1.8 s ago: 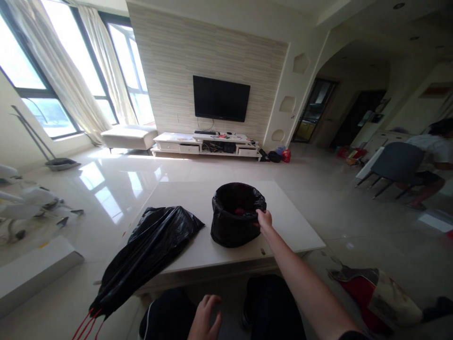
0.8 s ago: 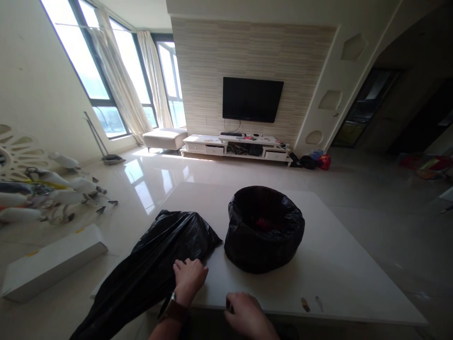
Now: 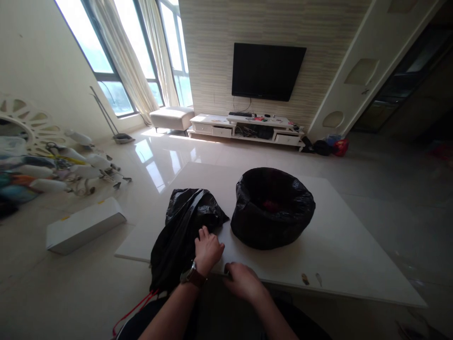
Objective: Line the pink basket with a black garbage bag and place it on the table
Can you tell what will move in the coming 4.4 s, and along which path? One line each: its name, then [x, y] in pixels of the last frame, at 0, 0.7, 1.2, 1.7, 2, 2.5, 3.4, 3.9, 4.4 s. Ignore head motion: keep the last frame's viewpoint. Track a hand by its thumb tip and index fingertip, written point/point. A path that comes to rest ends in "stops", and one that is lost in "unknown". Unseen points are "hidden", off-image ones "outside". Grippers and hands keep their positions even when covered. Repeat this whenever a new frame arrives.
black garbage bag with red drawstring: [184, 231] [197, 226] [201, 226] [206, 220] [207, 218] [192, 221] [190, 223] [189, 221] [182, 226]
left hand: [220, 242]/[213, 239] [218, 230]/[220, 221] [208, 223]/[207, 221] [228, 251]/[230, 258] [218, 239]/[217, 234] unknown
right hand: [228, 280]/[225, 276] [198, 283]/[206, 253] [220, 250]/[222, 245] [235, 239]/[238, 237] [238, 239]/[240, 235] [244, 240]/[245, 237] [248, 241]/[246, 238] [222, 242]/[223, 245] [232, 271]/[230, 271]

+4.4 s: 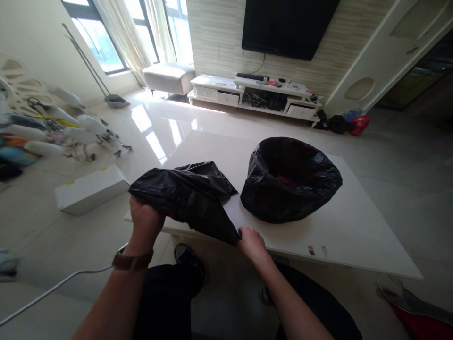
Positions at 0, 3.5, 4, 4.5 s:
black garbage bag with red drawstring: [190, 195] [194, 204] [186, 201] [196, 186]
right hand: [241, 240]/[239, 239] [242, 220]/[239, 220] [234, 233]/[232, 231] [228, 224]/[231, 227]

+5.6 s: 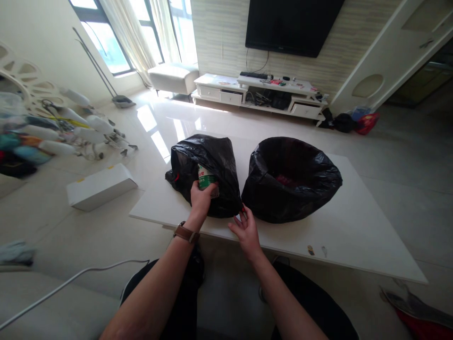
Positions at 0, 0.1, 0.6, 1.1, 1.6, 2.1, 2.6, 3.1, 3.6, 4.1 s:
black garbage bag with red drawstring: [207, 170] [208, 172] [210, 180] [197, 172] [212, 180] [208, 176] [215, 174] [215, 182] [210, 177] [210, 182]
plastic water bottle with green cap: [206, 178] [206, 179] [201, 181] [206, 173] [202, 176] [221, 179] [214, 183] [204, 172] [237, 224] [241, 215]
left hand: [216, 183]/[207, 182] [216, 183]/[208, 182] [211, 181]/[207, 183] [216, 181]/[207, 182] [211, 180]/[206, 182] [222, 188]/[221, 188] [203, 188]/[210, 190] [192, 201]/[209, 186] [212, 241]/[228, 221] [199, 190]/[198, 193]
right hand: [228, 223]/[241, 206] [232, 221]/[245, 205] [234, 220]/[245, 205] [223, 229]/[229, 208] [228, 225]/[248, 198] [228, 224]/[246, 197] [231, 221]/[249, 197] [233, 220]/[233, 213] [218, 237]/[227, 215] [228, 229]/[236, 212]

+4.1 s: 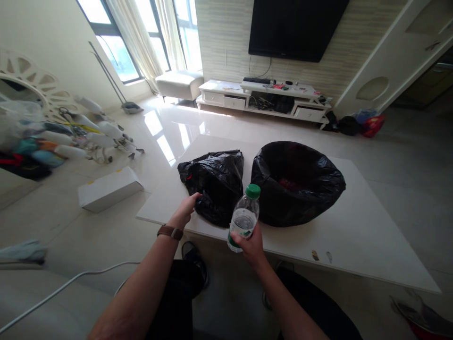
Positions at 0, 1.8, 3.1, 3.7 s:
pink basket lined with a black bag: [297, 183] [297, 183] [297, 183] [288, 188]
black garbage bag with red drawstring: [214, 185] hidden [193, 199] [193, 199]
plastic water bottle with green cap: [244, 218] [245, 218] [258, 227] [358, 251]
right hand: [231, 232]/[239, 215] [232, 230]/[242, 213] [243, 234]/[254, 219] [305, 242]/[288, 225]

